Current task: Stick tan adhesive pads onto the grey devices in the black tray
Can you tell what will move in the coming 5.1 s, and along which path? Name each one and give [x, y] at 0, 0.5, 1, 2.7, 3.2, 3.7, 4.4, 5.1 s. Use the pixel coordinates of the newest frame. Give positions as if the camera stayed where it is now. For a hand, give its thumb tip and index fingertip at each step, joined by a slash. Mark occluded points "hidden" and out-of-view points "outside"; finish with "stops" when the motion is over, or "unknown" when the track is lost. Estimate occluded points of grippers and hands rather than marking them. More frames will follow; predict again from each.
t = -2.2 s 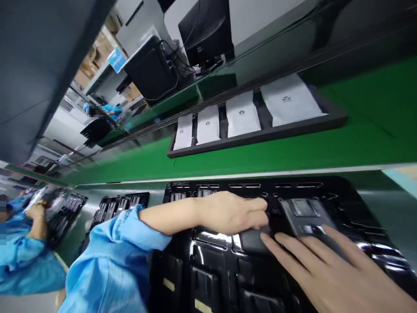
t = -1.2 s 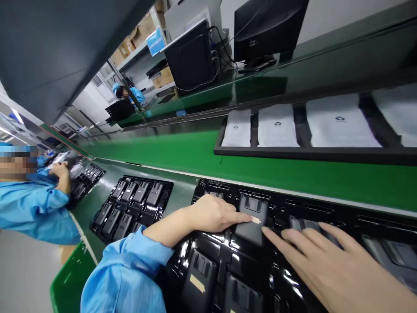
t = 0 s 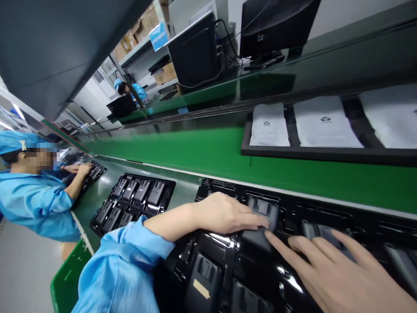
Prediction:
left hand: [255, 226]/[264, 223] [277, 231]/[269, 233] [260, 225]/[255, 228] [225, 217]/[217, 217] [201, 203]/[194, 206] [157, 283]/[159, 273] outside/[205, 292] outside/[208, 298]

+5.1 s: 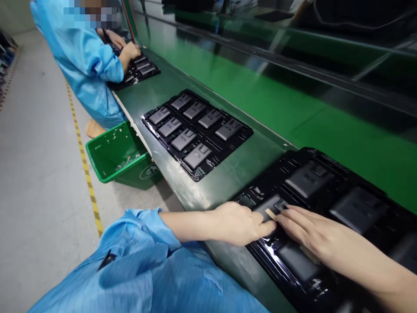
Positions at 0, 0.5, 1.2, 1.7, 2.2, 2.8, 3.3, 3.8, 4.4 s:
tan adhesive strip: [271, 214] [288, 197] hidden hidden hidden hidden hidden hidden hidden
tan adhesive strip: [307, 251] [307, 251] [307, 251] [307, 251] [307, 251] [308, 254] [312, 256] [315, 259] [321, 259]
left hand: [258, 230]/[270, 224] [259, 229]/[269, 225] [320, 289]/[292, 272] [297, 279]/[306, 261] [299, 280]/[306, 262] [301, 280]/[307, 262] [300, 279]/[307, 263] [295, 277]/[306, 261] [288, 255]/[299, 247]
right hand: [294, 226]/[272, 223] [298, 200]/[294, 209] [361, 300]/[344, 283] [367, 290]/[321, 270] [354, 284]/[313, 265] [353, 294]/[317, 278] [326, 265]/[315, 267] [346, 269]/[323, 261] [411, 312]/[332, 270]

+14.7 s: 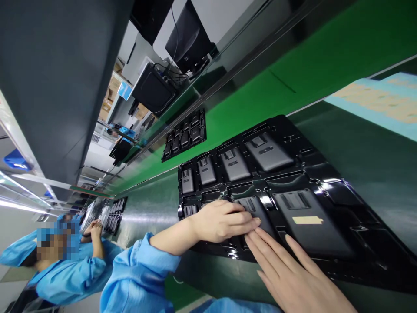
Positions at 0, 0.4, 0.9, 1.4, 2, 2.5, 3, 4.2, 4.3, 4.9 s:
left hand: [241, 230]/[256, 222] [246, 224]/[256, 224] [266, 225]/[257, 221] [248, 221]/[241, 221] [302, 205]/[291, 208] [328, 223]/[316, 220] [331, 226]/[313, 222] [292, 224]/[302, 217] [291, 224]/[303, 217] [304, 227]/[299, 221]
right hand: [271, 270]/[245, 238] [270, 269]/[245, 239] [275, 270]/[247, 238] [276, 271]/[247, 236] [293, 282]/[262, 245] [328, 282]/[294, 235] [337, 284]/[297, 236] [341, 288]/[297, 239] [340, 289]/[298, 238] [342, 288]/[296, 242]

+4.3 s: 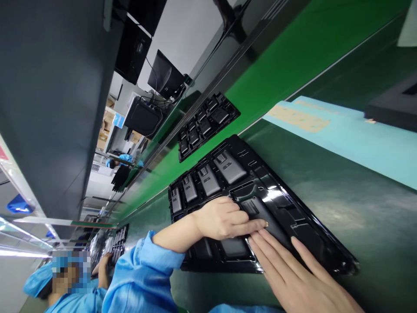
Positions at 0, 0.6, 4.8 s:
left hand: [247, 229]/[260, 221] [255, 230]/[258, 225] [154, 254]/[151, 243]

